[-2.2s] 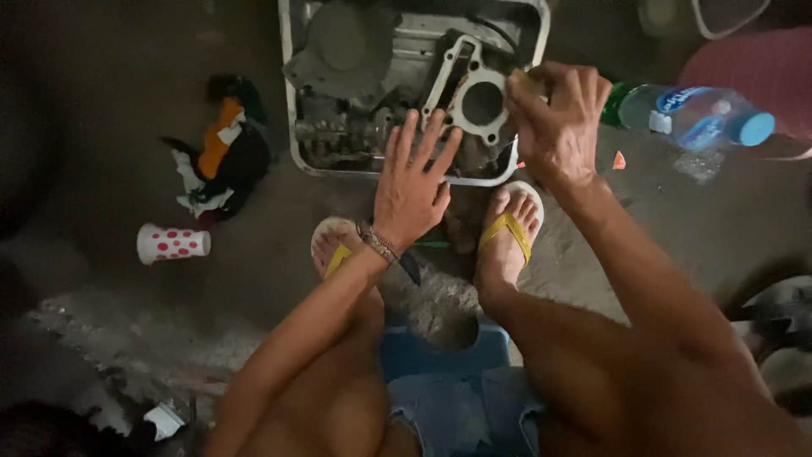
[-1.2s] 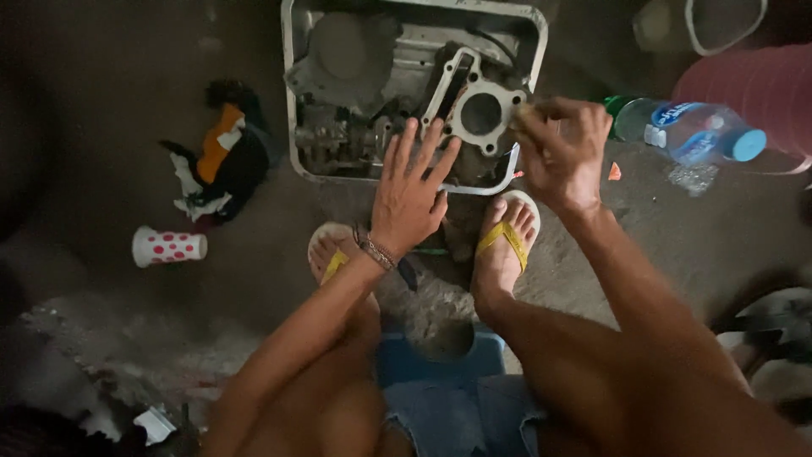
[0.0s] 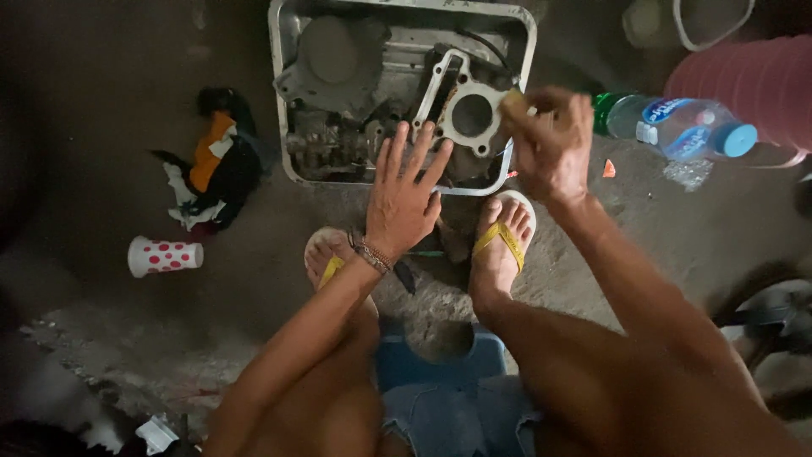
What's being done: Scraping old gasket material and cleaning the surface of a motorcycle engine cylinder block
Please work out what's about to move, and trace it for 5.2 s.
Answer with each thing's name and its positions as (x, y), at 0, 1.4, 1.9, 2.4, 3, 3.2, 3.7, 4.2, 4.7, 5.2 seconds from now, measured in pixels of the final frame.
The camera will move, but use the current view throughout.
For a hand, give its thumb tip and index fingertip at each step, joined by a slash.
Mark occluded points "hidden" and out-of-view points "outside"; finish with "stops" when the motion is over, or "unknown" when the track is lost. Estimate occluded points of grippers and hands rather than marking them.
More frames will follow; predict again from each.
small yellow abrasive piece: (513, 103) (510, 105) (510, 90) (542, 72) (522, 93) (517, 99) hidden hidden hidden hidden
right hand: (508, 116)/(508, 101) (518, 91)/(534, 109) (521, 85)/(535, 97) (559, 58)/(554, 63) (501, 135)/(524, 152) (525, 89)/(537, 108) (491, 144)/(520, 163) (487, 147)/(519, 163) (489, 136)/(520, 147) (482, 135)/(509, 145)

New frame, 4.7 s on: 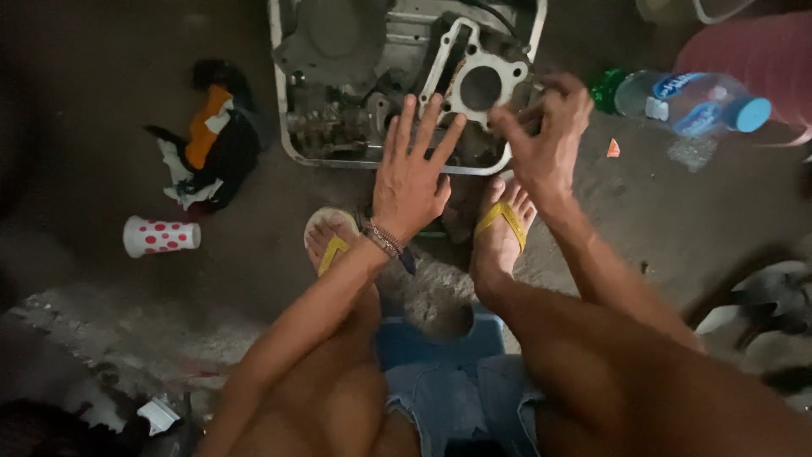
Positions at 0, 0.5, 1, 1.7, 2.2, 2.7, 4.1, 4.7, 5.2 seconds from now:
black sandpaper scrap: hidden hidden hidden hidden hidden hidden hidden (460, 196) (490, 152)
metal engine cylinder block: (475, 84) (472, 88) (473, 69) (477, 72) (475, 76) (478, 71) (478, 57) stops
left hand: (448, 175)/(462, 117) (448, 175)/(461, 117) (452, 172)/(463, 112) (455, 169)/(467, 111) (460, 174)/(467, 109) (463, 180)/(467, 112) (334, 150)/(327, 142) (473, 218)/(450, 197) (490, 164)/(468, 149)
right hand: (495, 113)/(527, 124) (488, 112)/(515, 123) (485, 95)/(527, 86) unknown

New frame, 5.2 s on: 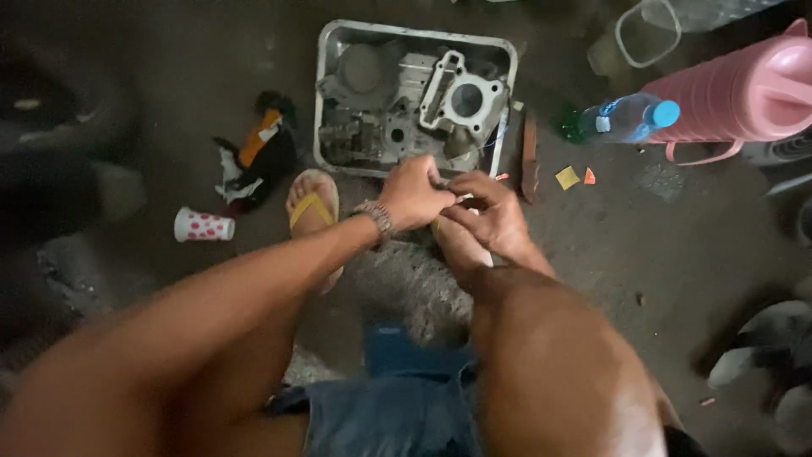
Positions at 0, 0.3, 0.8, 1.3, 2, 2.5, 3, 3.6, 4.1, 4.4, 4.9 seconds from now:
black sandpaper scrap: (453, 193) (466, 181) (466, 183) (472, 197) (487, 161) (484, 110) (481, 126) (472, 144) (492, 97) (473, 140) (481, 103)
metal engine cylinder block: (463, 98) (463, 98) (463, 98) (463, 98) (463, 98) (451, 128) stops
left hand: (454, 203)/(437, 193) (483, 185)/(467, 185) (466, 177)/(463, 165) (471, 202)/(479, 187) (484, 153)/(470, 153) (485, 163)/(445, 81) (492, 156)/(444, 79) (478, 161)/(445, 76) (482, 159)/(444, 75) stops
right hand: (443, 214)/(446, 196) (467, 191)/(470, 183) (468, 193)/(469, 168) (471, 223)/(477, 193) (486, 169)/(486, 162) (486, 123)/(487, 117) (492, 131)/(482, 112) (473, 141)/(470, 138) (486, 102)/(487, 89) (478, 129)/(475, 129) (483, 108)/(483, 99)

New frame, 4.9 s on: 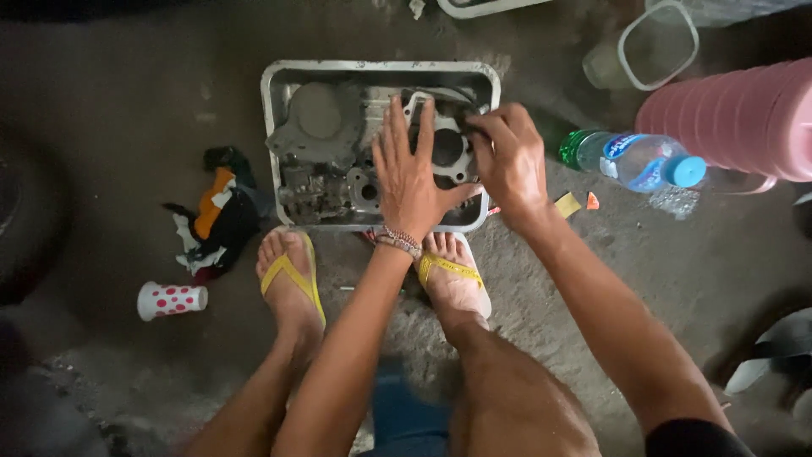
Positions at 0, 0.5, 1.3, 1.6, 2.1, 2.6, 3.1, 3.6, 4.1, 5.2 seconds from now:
black sandpaper scrap: (472, 124) (496, 125) (495, 131) (496, 125) (501, 120) (509, 148) (478, 165) (471, 178) (504, 266) (505, 285)
left hand: (483, 186)/(428, 99) (482, 187)/(423, 101) (481, 185)/(428, 98) (482, 185)/(427, 99) (484, 185)/(426, 98) (489, 183)/(426, 98) (454, 210)/(417, 96) (450, 192)/(457, 185) (502, 280)/(493, 269) (435, 188)/(401, 148)
right hand: (475, 130)/(474, 121) (483, 130)/(491, 126) (482, 129)/(495, 135) (475, 118)/(489, 119) (482, 121)/(491, 115) (489, 146)/(496, 138) (478, 167)/(486, 137) (476, 192)/(482, 174) (507, 282)/(507, 267) (500, 284)/(502, 284)

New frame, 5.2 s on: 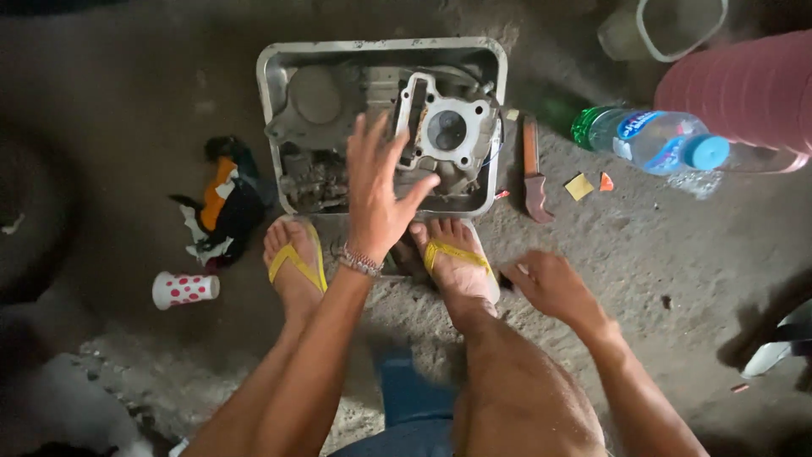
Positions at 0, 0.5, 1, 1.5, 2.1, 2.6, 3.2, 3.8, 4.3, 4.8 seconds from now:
black sandpaper scrap: (506, 278) (518, 306) (518, 306) (518, 306) (518, 306) (518, 306) (518, 306) (518, 306) (510, 306) (507, 227)
blue-capped plastic bottle of green liquid: (647, 140) (648, 137) (559, 267) (540, 248) (500, 222) (622, 185) (669, 142) stops
left hand: (437, 174)/(400, 134) (393, 163)/(374, 124) (452, 186)/(432, 145) (470, 194)/(468, 156) (450, 202)/(407, 130) (466, 187)/(401, 131) (470, 193)/(384, 114) (471, 193)/(386, 107) (462, 190)/(385, 103) (492, 205)/(472, 166)
right hand: (507, 270)/(509, 270) (586, 147)/(659, 117) (534, 272)/(549, 239) (508, 235)/(512, 240) (477, 232)/(485, 211) (582, 208)/(620, 173) (589, 178)/(640, 161) (533, 239)/(521, 224) (525, 322)/(524, 314) (515, 240)/(512, 223)

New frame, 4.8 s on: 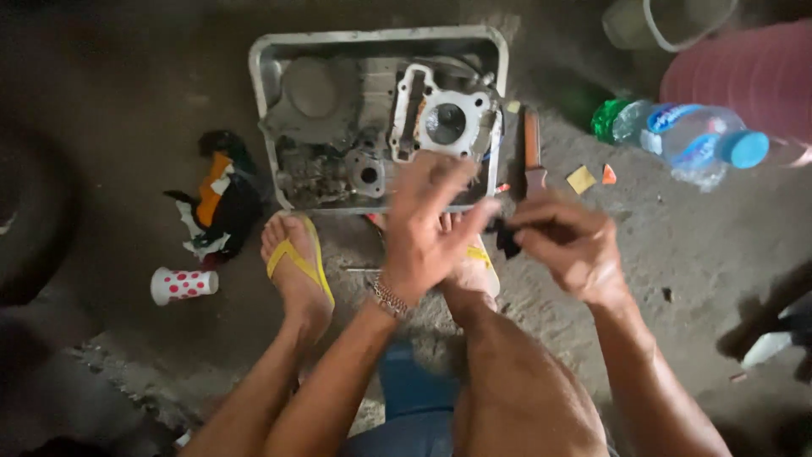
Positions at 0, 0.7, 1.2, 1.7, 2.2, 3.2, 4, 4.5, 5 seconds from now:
black sandpaper scrap: (506, 237) (494, 217) (465, 136) (446, 128) (462, 135) (437, 178) (440, 125) (432, 123) (422, 140)
left hand: (492, 205)/(472, 164) (497, 197)/(484, 196) (474, 173)/(387, 92) (487, 167)/(398, 92) (484, 164)/(398, 90) (486, 165)/(396, 93) (487, 167)/(395, 92) (485, 166)/(393, 92) (481, 173)/(391, 96)
right hand: (515, 239)/(512, 222) (478, 237)/(502, 210) (480, 135)/(486, 121) (467, 127)/(475, 111) (471, 135)/(479, 135) (476, 131)/(481, 140) (482, 108)/(486, 94) (487, 110)/(489, 91) (479, 114)/(484, 106)

